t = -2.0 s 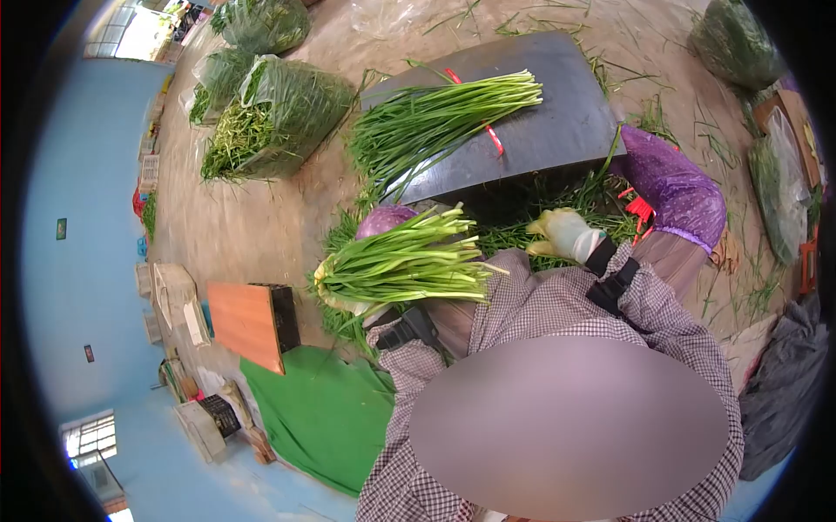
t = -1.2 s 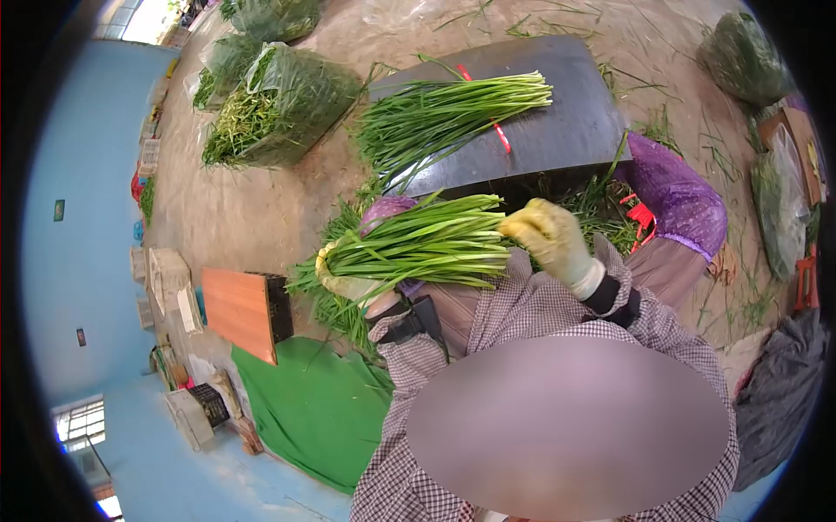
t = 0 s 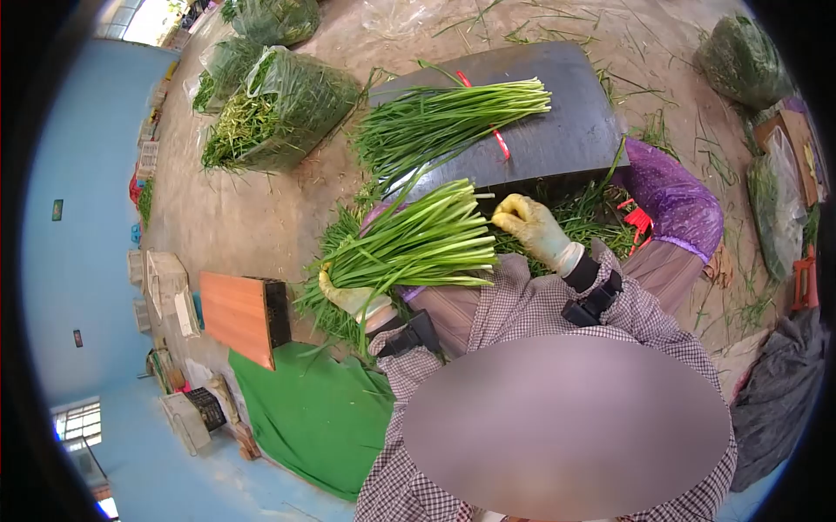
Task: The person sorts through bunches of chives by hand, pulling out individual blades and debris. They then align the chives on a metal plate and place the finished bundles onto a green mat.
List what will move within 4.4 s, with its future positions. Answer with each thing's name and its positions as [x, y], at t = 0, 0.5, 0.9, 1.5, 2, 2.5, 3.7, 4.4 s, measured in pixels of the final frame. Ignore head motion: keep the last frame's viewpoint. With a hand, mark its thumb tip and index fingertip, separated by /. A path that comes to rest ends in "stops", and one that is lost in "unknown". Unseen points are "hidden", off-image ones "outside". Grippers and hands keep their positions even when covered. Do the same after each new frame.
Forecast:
left hand: [322, 274]/[329, 254] [332, 260]/[334, 246] [335, 261]/[332, 249] [337, 256]/[328, 246] [350, 252]/[334, 247] [334, 255]/[333, 244] [337, 253]/[334, 242] [331, 255]/[340, 239]
right hand: [496, 219]/[500, 219] [496, 207]/[493, 193] [526, 208]/[527, 210] [466, 199]/[469, 199] [559, 221]/[566, 217] [489, 206]/[483, 199] [525, 240]/[526, 201] [495, 198]/[491, 188]

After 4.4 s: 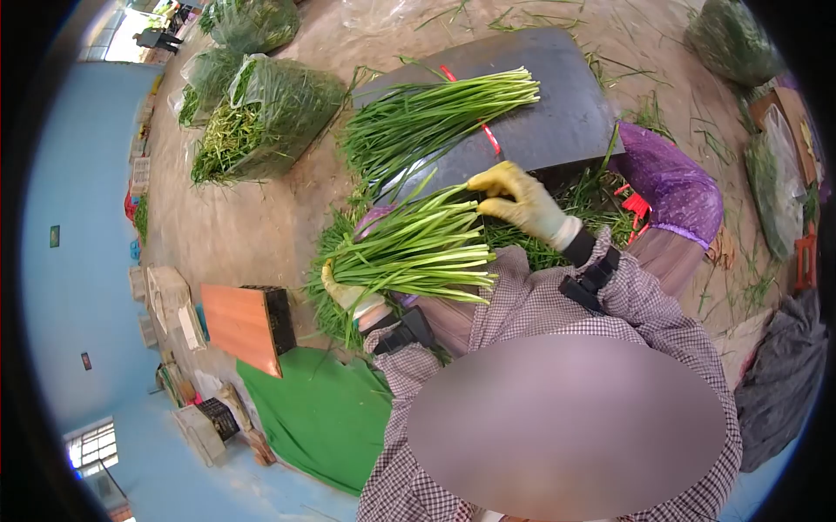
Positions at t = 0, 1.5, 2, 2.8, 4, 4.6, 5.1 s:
bunch of green chives: [402, 253] [400, 244] [400, 244] [397, 234] [398, 230] stops
right hand: [485, 200]/[480, 190] [505, 172]/[501, 175] [483, 164]/[481, 170] [553, 176]/[545, 188] [486, 200]/[481, 206] [474, 206]/[473, 211] [497, 218]/[495, 190]

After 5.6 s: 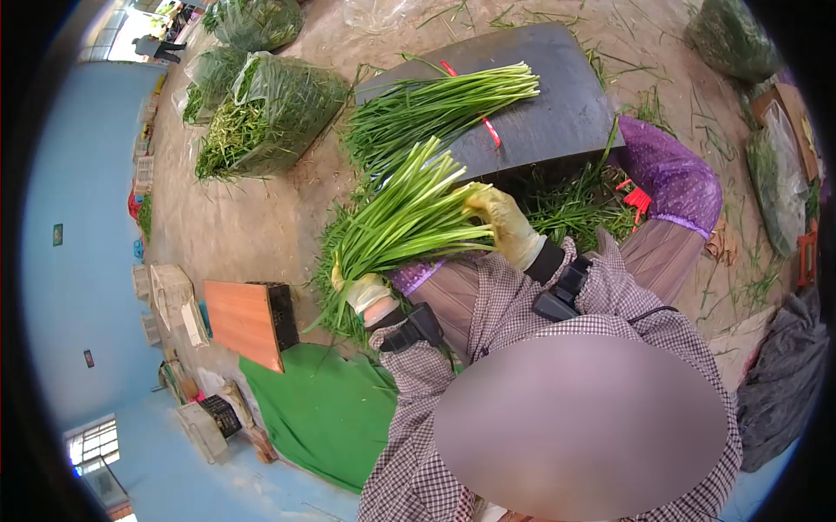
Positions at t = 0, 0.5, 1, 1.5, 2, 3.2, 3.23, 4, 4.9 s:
left hand: [335, 259]/[341, 245] [335, 258]/[339, 245] [335, 263]/[340, 247] [338, 259]/[343, 245] [337, 257]/[341, 242] [344, 254]/[343, 242] [344, 254]/[344, 242] [355, 248]/[344, 239] [352, 257]/[351, 247]
right hand: [471, 199]/[466, 198] [491, 180]/[484, 168] [542, 181]/[548, 175] [484, 245]/[479, 244] [482, 225]/[477, 219] [537, 199]/[549, 184] [526, 193]/[535, 180] [532, 142]/[525, 147] [560, 193]/[572, 189]

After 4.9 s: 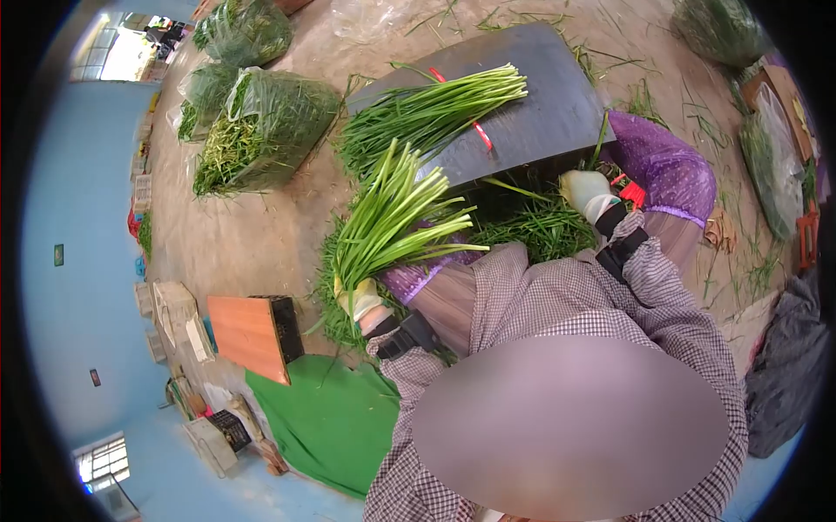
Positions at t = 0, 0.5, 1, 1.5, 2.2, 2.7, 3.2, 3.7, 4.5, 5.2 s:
bunch of green chives: [392, 222] [388, 222] [386, 221] [386, 223] [388, 225] [386, 228] [381, 234] [390, 238] [384, 243] [363, 265]
left hand: [351, 267]/[350, 257] [362, 272]/[355, 265] [363, 271]/[352, 264] [368, 272]/[356, 264] [333, 271]/[339, 255] [331, 272]/[333, 257] [329, 261]/[327, 252] [325, 264]/[327, 252] [311, 264]/[317, 257] [279, 274]/[292, 276]
right hand: [554, 193]/[566, 188] [482, 203]/[480, 201] [461, 231]/[458, 203] [480, 203]/[475, 185] [513, 216]/[509, 187] [498, 226]/[498, 227] [443, 204]/[430, 197] [456, 200]/[445, 200] [468, 220]/[456, 200] [470, 214]/[471, 214]

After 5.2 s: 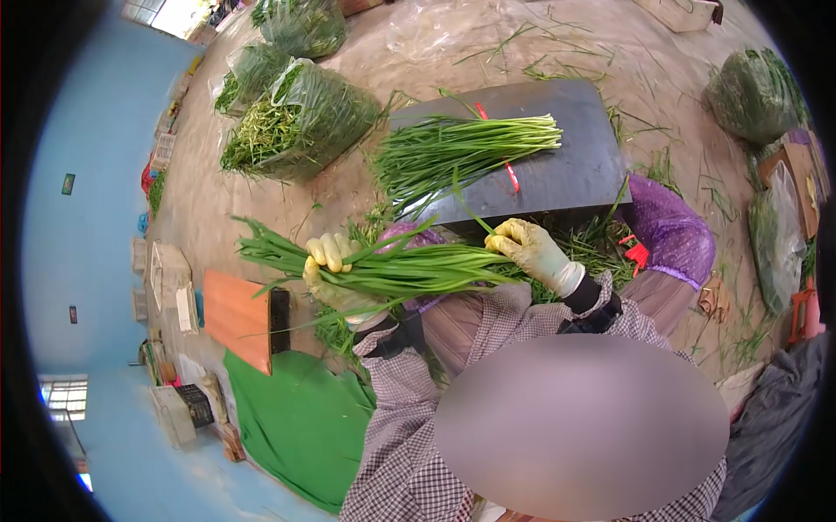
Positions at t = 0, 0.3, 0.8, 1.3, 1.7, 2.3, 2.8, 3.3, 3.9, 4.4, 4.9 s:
bunch of green chives: [392, 270] [377, 283] [395, 289] [416, 234] [464, 204] [436, 217] [393, 199] [500, 220] [631, 225] [575, 184] [467, 188]
single chive blade: [473, 214] [517, 256] hidden hidden hidden hidden hidden hidden hidden hidden hidden
left hand: [311, 260]/[322, 265] [287, 291]/[300, 292] [299, 283]/[307, 287] [354, 195]/[362, 194] [368, 208]/[378, 202] [477, 217]/[481, 205] [444, 200]/[442, 179] [439, 202]/[438, 190] [536, 239]/[533, 241] [612, 290]/[623, 282] [517, 220]/[519, 195]
right hand: [494, 244]/[494, 245] [565, 275]/[569, 274] [480, 253]/[461, 206] [505, 266]/[470, 268] [539, 237]/[537, 237] [530, 256]/[511, 212] [509, 238]/[510, 177] [603, 267]/[583, 219] [708, 256]/[699, 220] [683, 236]/[663, 189] [553, 271]/[546, 221]

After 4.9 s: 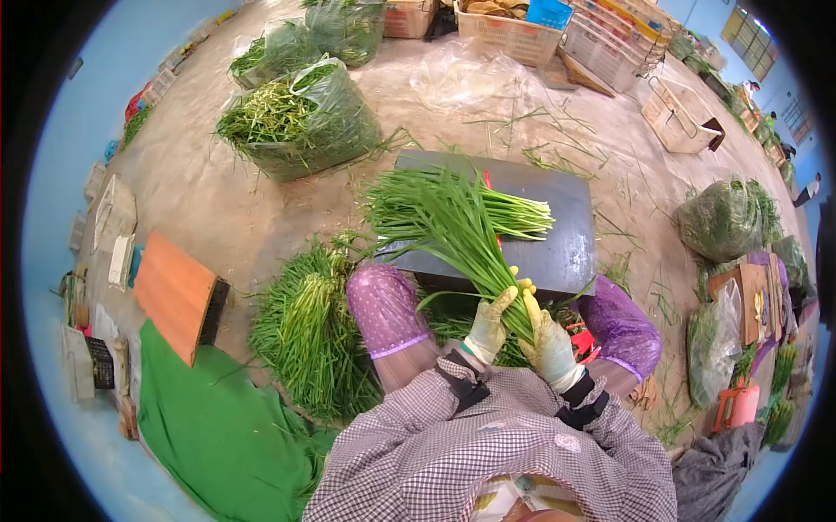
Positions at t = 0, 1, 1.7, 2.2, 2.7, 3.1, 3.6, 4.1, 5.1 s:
bunch of green chives: [470, 248] [433, 247] [438, 242] [431, 230] [426, 224] [468, 198] stops
left hand: [512, 290]/[515, 268] [453, 245]/[451, 228] [451, 236]/[455, 226] [444, 228]/[448, 211] [444, 222]/[443, 205] [434, 191]/[446, 182] [501, 219]/[508, 189] [497, 219]/[502, 190] [498, 214]/[501, 188]
right hand: [523, 340]/[532, 296] [541, 280]/[543, 259] [541, 266]/[541, 264] [535, 276]/[539, 262] [531, 266]/[545, 232] [535, 214]/[527, 197] [537, 213]/[530, 190] [500, 242]/[509, 244] [498, 317]/[498, 313]

